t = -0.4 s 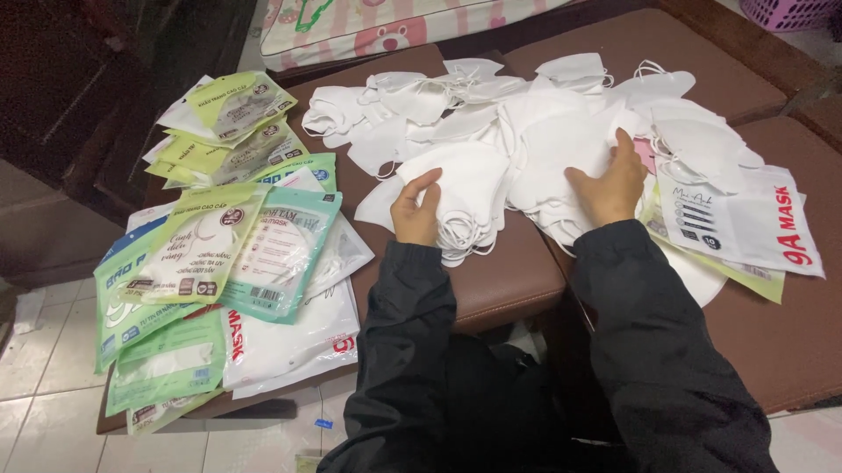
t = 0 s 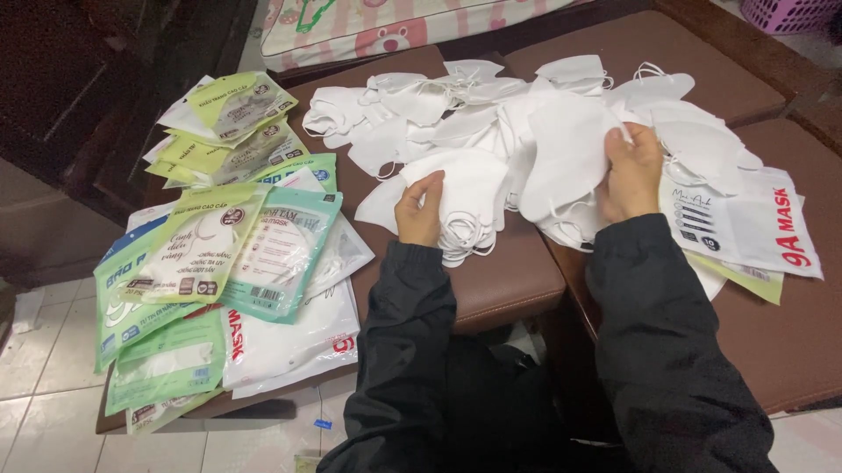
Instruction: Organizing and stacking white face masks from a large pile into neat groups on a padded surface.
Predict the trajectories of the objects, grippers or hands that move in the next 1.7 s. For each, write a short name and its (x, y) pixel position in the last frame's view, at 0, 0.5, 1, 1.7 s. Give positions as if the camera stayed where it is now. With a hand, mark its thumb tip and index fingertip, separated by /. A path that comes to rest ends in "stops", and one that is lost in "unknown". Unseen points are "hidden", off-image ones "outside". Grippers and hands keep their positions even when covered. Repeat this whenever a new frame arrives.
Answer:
white face mask: (564, 152) (464, 202) (459, 196) (459, 195)
white face mask: hidden (561, 142) (561, 142) (568, 123)
left hand: (438, 179)/(441, 173) (442, 183)/(440, 182) (430, 180)/(426, 181) (428, 179)/(426, 181)
right hand: (618, 129)/(621, 125) (519, 160)/(522, 154) (567, 172)/(625, 137) (619, 123)/(620, 125)

